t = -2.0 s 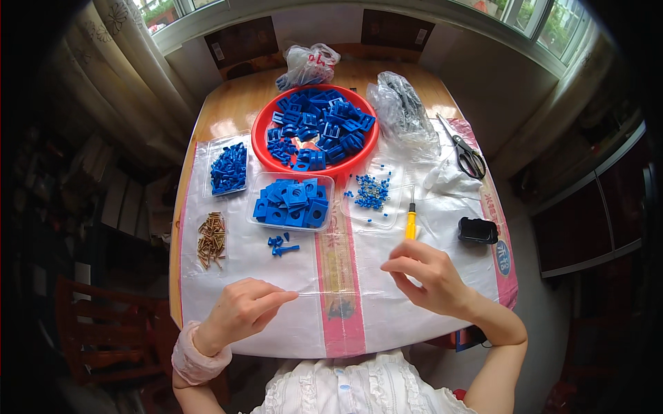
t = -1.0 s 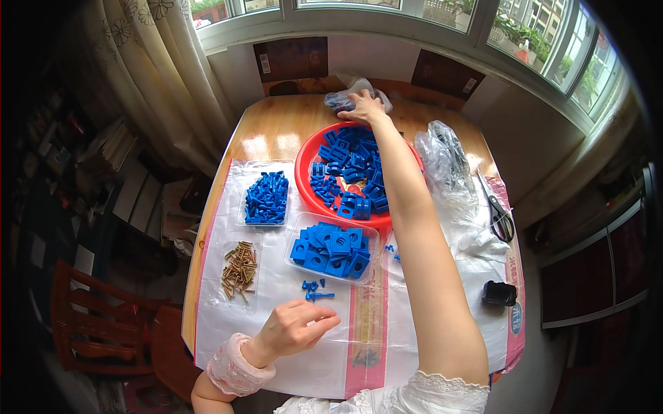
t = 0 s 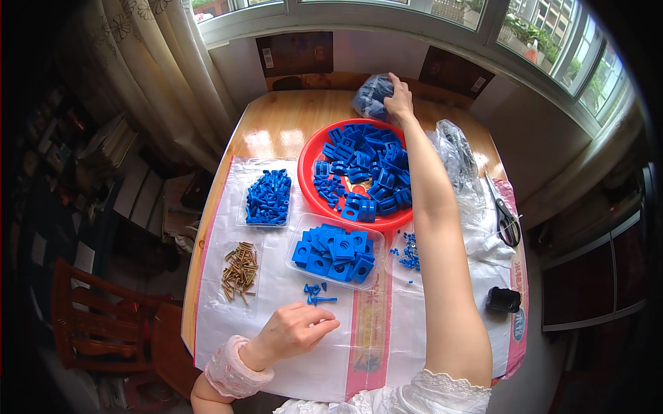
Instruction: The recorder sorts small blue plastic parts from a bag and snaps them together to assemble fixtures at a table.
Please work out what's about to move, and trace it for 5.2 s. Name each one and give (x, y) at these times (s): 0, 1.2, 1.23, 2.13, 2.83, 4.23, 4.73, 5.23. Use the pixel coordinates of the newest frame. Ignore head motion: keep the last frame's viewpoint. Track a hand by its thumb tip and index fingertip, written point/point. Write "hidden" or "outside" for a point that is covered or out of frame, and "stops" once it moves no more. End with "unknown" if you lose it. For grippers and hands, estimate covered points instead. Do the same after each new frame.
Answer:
small plastic bag of blue parts: (375, 97) (365, 106) (361, 106) (360, 115) stops
long blue plastic peg: (325, 300) (325, 300) (325, 300) (325, 300) (325, 300) (340, 314) stops
left hand: (323, 327)/(333, 323) (322, 323)/(332, 321) (323, 321)/(333, 320) (288, 308)/(287, 297) (321, 308)/(320, 285) (325, 317)/(317, 294) (294, 290)/(307, 276) (295, 304)/(301, 298)
right hand: (377, 93)/(391, 73) (339, 101)/(344, 88) (341, 99)/(343, 90) (415, 340)/(413, 338) (350, 316)/(347, 309) (354, 317)/(352, 309) (347, 317)/(334, 298) (318, 319)/(319, 290)

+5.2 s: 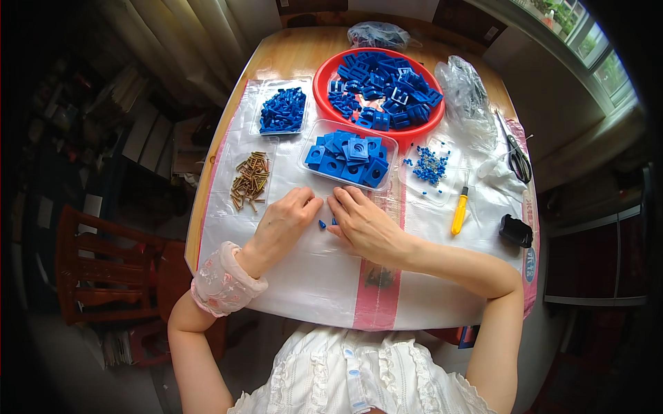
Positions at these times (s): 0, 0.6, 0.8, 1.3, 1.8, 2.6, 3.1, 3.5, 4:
left hand: (307, 213)/(314, 206) (310, 212)/(317, 201) (308, 212)/(314, 203) (302, 201)/(306, 192) (270, 142)/(277, 132) (279, 116)/(284, 110) (291, 112)/(292, 103) (290, 109)/(290, 103) (307, 150)/(309, 145)
right hand: (331, 230)/(333, 199) (379, 237)/(366, 216) (389, 251)/(378, 237) (408, 262)/(398, 249) stops

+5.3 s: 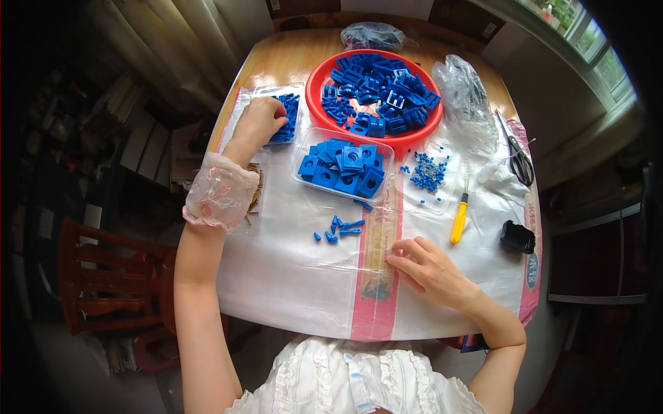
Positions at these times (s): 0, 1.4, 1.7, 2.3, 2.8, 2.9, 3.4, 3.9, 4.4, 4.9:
left hand: (281, 120)/(282, 113) (342, 243)/(350, 237) (304, 152)/(302, 147) (262, 122)/(265, 117) (255, 117)/(255, 110) (259, 118)/(260, 111) (340, 237)/(341, 233) (335, 254)/(332, 239) (340, 256)/(338, 242) (323, 247)/(326, 216)
right hand: (404, 274)/(391, 260) (402, 273)/(390, 260) (403, 274)/(391, 259) (403, 274)/(391, 260) (404, 273)/(390, 260) (404, 273)/(390, 260) (403, 272)/(390, 259) (404, 271)/(392, 260) (407, 270)/(397, 261) (381, 264)/(369, 224)

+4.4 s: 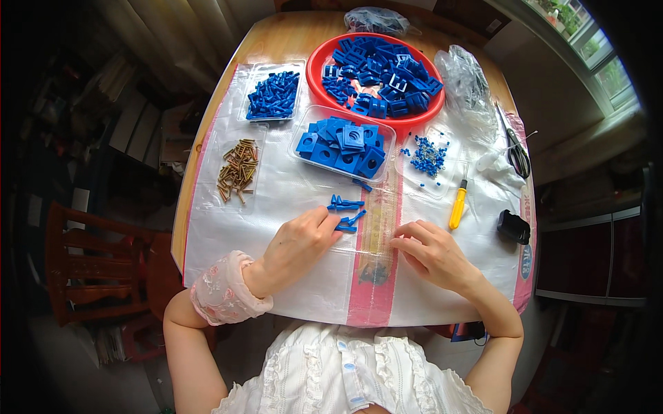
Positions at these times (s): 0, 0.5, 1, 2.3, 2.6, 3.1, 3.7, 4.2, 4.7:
left hand: (336, 238)/(335, 224) (319, 229)/(323, 196) (322, 214)/(332, 194) (254, 106)/(254, 103) (282, 112)/(281, 110) (284, 102)/(282, 91) (290, 95)/(288, 89) (309, 214)/(307, 211) (330, 202)/(331, 194)
right hand: (405, 254)/(395, 245) (379, 247)/(368, 205) (354, 241)/(346, 200) (375, 247)/(367, 226) (383, 250)/(379, 243) (391, 255)/(382, 246) (390, 255)/(385, 248) (389, 255)/(385, 248) (390, 256)/(379, 247)

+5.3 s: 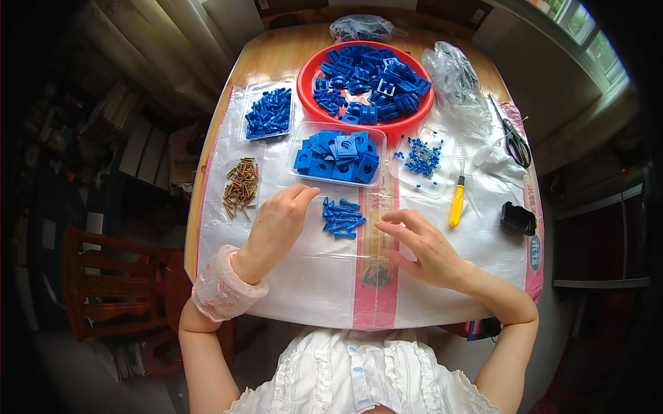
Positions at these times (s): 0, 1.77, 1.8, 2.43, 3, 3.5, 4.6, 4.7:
clear tray of brass screws: (240, 186) (240, 186) (240, 186) (226, 188) (225, 122) (231, 117) (237, 113) (239, 111)
clear tray of blue pegs: (268, 113) (268, 113) (268, 113) (268, 113) (268, 113) (268, 113) (279, 105) (282, 104)
left hand: (305, 208)/(317, 192) (231, 118)/(228, 115) (225, 120)/(222, 118) (208, 205)/(208, 197) (207, 135)/(207, 134) (211, 123)/(203, 119) (218, 123)/(212, 111) (222, 121)/(215, 108)
right hand: (391, 253)/(380, 231) (410, 258)/(401, 251) (411, 259)/(402, 251) (411, 264)/(402, 255) (410, 266)/(400, 257) (427, 255)/(422, 249) (433, 94)/(434, 93) (434, 92)/(439, 95)

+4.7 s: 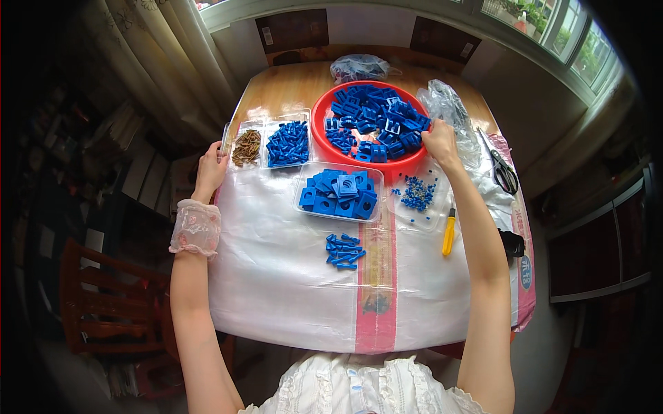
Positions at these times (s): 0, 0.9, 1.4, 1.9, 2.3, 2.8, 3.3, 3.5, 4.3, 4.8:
clear tub of blue square plates: (338, 194) (338, 194) (338, 194) (338, 194) (338, 194) (338, 194) (338, 192) (336, 192) (284, 199) (263, 191)
left hand: (228, 155)/(221, 142) (310, 132)/(314, 126) (305, 179)/(309, 171) (318, 238)/(322, 231) (310, 229)/(314, 222) (306, 231)/(307, 223) (313, 218)/(301, 208) (314, 218)/(297, 213) (262, 228)/(246, 222) (243, 218)/(230, 217)
right hand: (426, 129)/(431, 132) (356, 136)/(347, 127) (345, 136)/(341, 135) (336, 145)/(339, 143) (286, 132)/(297, 135) (368, 188)/(363, 185) (432, 267)/(429, 262) (422, 270)/(419, 265) stops

